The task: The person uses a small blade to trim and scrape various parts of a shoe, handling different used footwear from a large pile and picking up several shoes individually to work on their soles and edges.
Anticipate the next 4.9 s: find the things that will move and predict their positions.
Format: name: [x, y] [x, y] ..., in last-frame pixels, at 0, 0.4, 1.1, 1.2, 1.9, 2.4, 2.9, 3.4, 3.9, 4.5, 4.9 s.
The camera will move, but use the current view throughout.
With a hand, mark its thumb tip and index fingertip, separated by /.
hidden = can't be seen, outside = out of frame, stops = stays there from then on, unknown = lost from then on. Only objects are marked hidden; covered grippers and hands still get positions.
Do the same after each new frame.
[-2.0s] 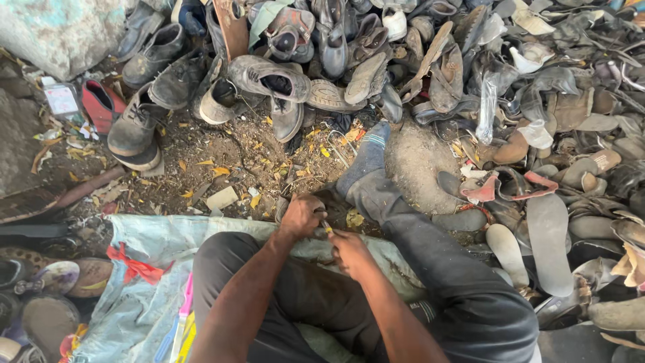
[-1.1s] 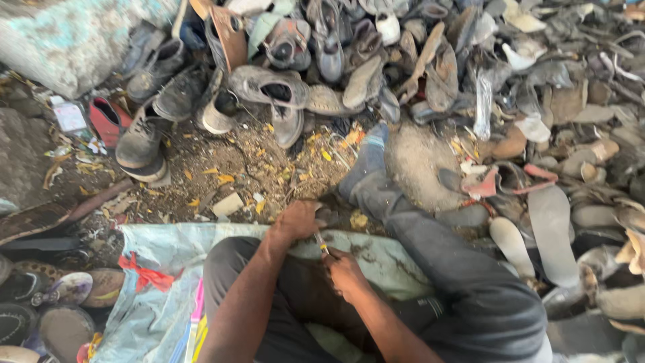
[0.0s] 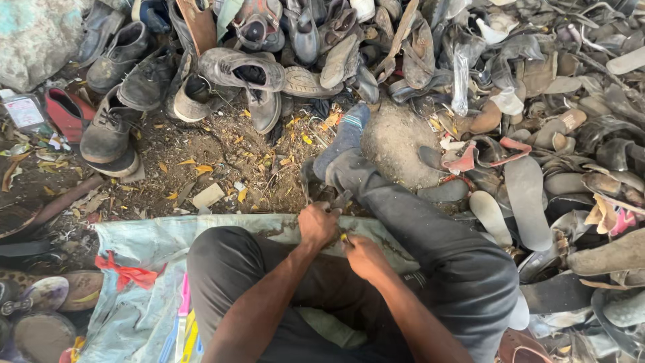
yellow-handled knife: [344, 238] [343, 247] [340, 263] [335, 251] [331, 246] [347, 234] [332, 220] [327, 235] [323, 220] [321, 220] [312, 238]
worn brown shoe (sole part): [321, 197] [325, 197] [329, 201] [329, 199] [342, 202] [297, 217] [286, 215] [292, 216] [299, 202] [291, 197] [287, 196]
left hand: [339, 210]/[330, 210] [342, 203]/[337, 209] [329, 191]/[330, 189] [329, 191]/[330, 189] [329, 224]/[340, 212] [332, 226]/[332, 218] [323, 198]/[321, 195] [316, 188]/[313, 187] [311, 201]/[302, 196] [306, 194]/[298, 190] [298, 194]/[291, 198]
right hand: [343, 243]/[343, 243] [343, 252]/[343, 248] [335, 275]/[341, 260] [329, 266]/[333, 255] [326, 254]/[331, 246] [343, 241]/[346, 228] [333, 233]/[334, 228] [326, 241]/[328, 230] [325, 232]/[326, 224] [321, 231]/[323, 222] [318, 252]/[318, 240]

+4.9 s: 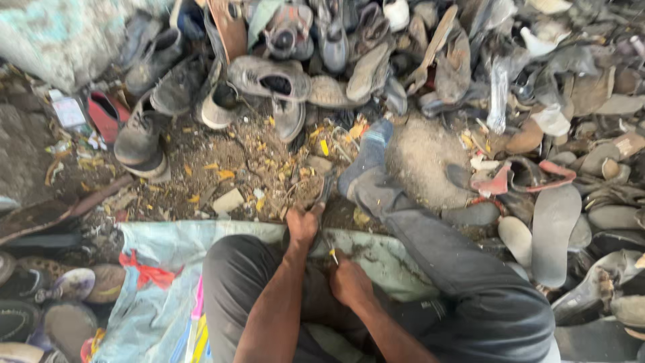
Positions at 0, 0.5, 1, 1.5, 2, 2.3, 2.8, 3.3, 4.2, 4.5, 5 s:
yellow-handled knife: [333, 253] [333, 261] [346, 254] [343, 260] [336, 289] [339, 278] [341, 265] [318, 207] [361, 237] [380, 249] [375, 244]
worn brown shoe (sole part): [310, 207] [307, 210] [319, 217] [321, 209] [330, 225] [337, 228] [333, 216] [323, 218] [322, 218] [330, 219] [330, 219]
grey shoe upper strip: hidden hidden hidden hidden hidden hidden [281, 191] [288, 189] [280, 217] [239, 220] [266, 194]
left hand: [322, 206]/[315, 210] [323, 201]/[319, 199] [338, 231]/[332, 225] [334, 218]/[321, 206] [336, 217]/[329, 205] [329, 215]/[331, 208] [317, 221]/[311, 221] [306, 227]/[299, 226] [308, 245]/[303, 242] [279, 233]/[267, 227] [286, 209]/[273, 201]
right hand: [338, 269]/[338, 255] [335, 278]/[334, 276] [344, 262]/[345, 255] [348, 269]/[345, 269] [334, 308]/[340, 297] [330, 287]/[337, 282] [342, 280]/[343, 266] [329, 224]/[327, 215] [339, 253]/[341, 254] [388, 283]/[387, 272] [372, 262]/[381, 256]

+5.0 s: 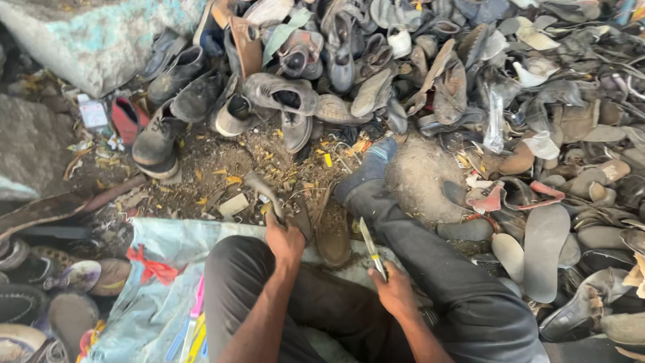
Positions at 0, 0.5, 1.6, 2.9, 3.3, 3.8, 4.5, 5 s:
yellow-handled knife: [373, 252] [372, 241] [359, 241] [355, 224] [379, 234] [366, 234] [355, 243] [341, 236]
worn brown shoe (sole part): [332, 227] [333, 210] [27, 226] hidden hidden hidden hidden hidden
grey lace-up shoe with treaded sole: [280, 95] [280, 95] [280, 95] [267, 182] [243, 197] stops
dusty dark grey shoe: [296, 131] [296, 131] [296, 131] [305, 177] [317, 205] [317, 214] [317, 209] [323, 209]
left hand: [288, 212]/[276, 204] [366, 233]/[353, 222] [19, 259]/[27, 238] [332, 196]/[297, 200] [296, 199]/[294, 184] [324, 225]/[319, 215] [326, 174]/[314, 153] [313, 215]/[311, 206]
right hand: [369, 269]/[378, 265] [371, 257]/[375, 250] [358, 259]/[364, 255] [356, 244]/[361, 237] [373, 257]/[378, 252] [361, 258]/[367, 252] [357, 266]/[363, 249] [344, 258]/[347, 238]

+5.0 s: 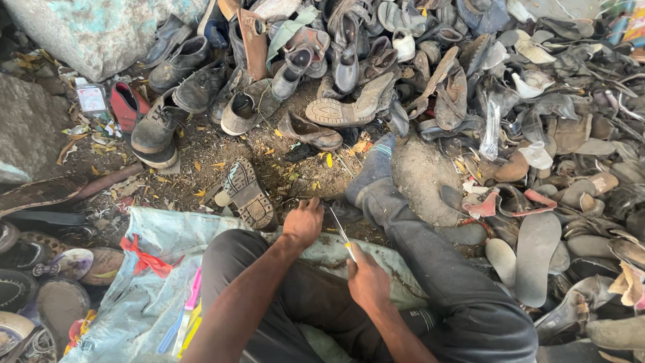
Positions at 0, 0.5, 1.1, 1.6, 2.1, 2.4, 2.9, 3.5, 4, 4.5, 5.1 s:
yellow-handled knife: [346, 240] [329, 214] [332, 239] [335, 250] [333, 241] [324, 246] [316, 242] [351, 266] [362, 265] [358, 271] [353, 284]
dusty dark grey shoe: [328, 213] [327, 214] [328, 215] [331, 215] [329, 214] [329, 213] [332, 214] [351, 224] [362, 231] [364, 233] [371, 240]
left hand: [316, 218]/[315, 209] [317, 222]/[317, 216] [318, 218]/[314, 217] [321, 214]/[318, 213] [321, 217]/[317, 216] [322, 214]/[318, 213] [321, 213]/[317, 210] [356, 225]/[348, 228] [369, 247]/[360, 241] [371, 243]/[364, 237] [373, 227]/[369, 230]
right hand: [348, 261]/[352, 242] [335, 251]/[340, 222] [335, 272]/[341, 241] [334, 262]/[336, 247] [336, 247]/[334, 248] [327, 258]/[322, 256] [312, 255]/[308, 252] [349, 270]/[343, 266] [359, 269]/[358, 265] [352, 274]/[355, 272] [346, 289]/[355, 279]

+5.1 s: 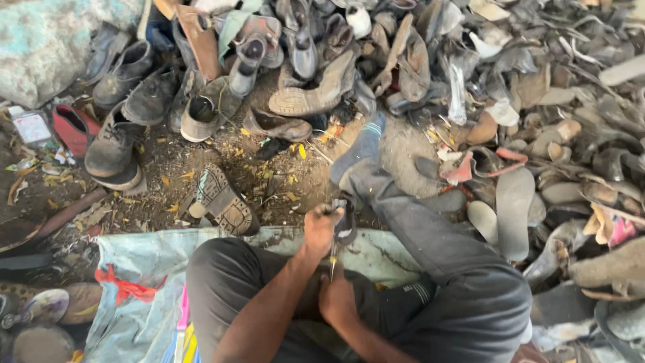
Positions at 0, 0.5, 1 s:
yellow-handled knife: [333, 264] [337, 261] [354, 260]
left hand: [341, 206]/[339, 209] [334, 227]/[344, 217] [338, 238]/[339, 223]
right hand: [327, 270]/[335, 259] [330, 273]/[338, 257] [347, 271]/[351, 257]

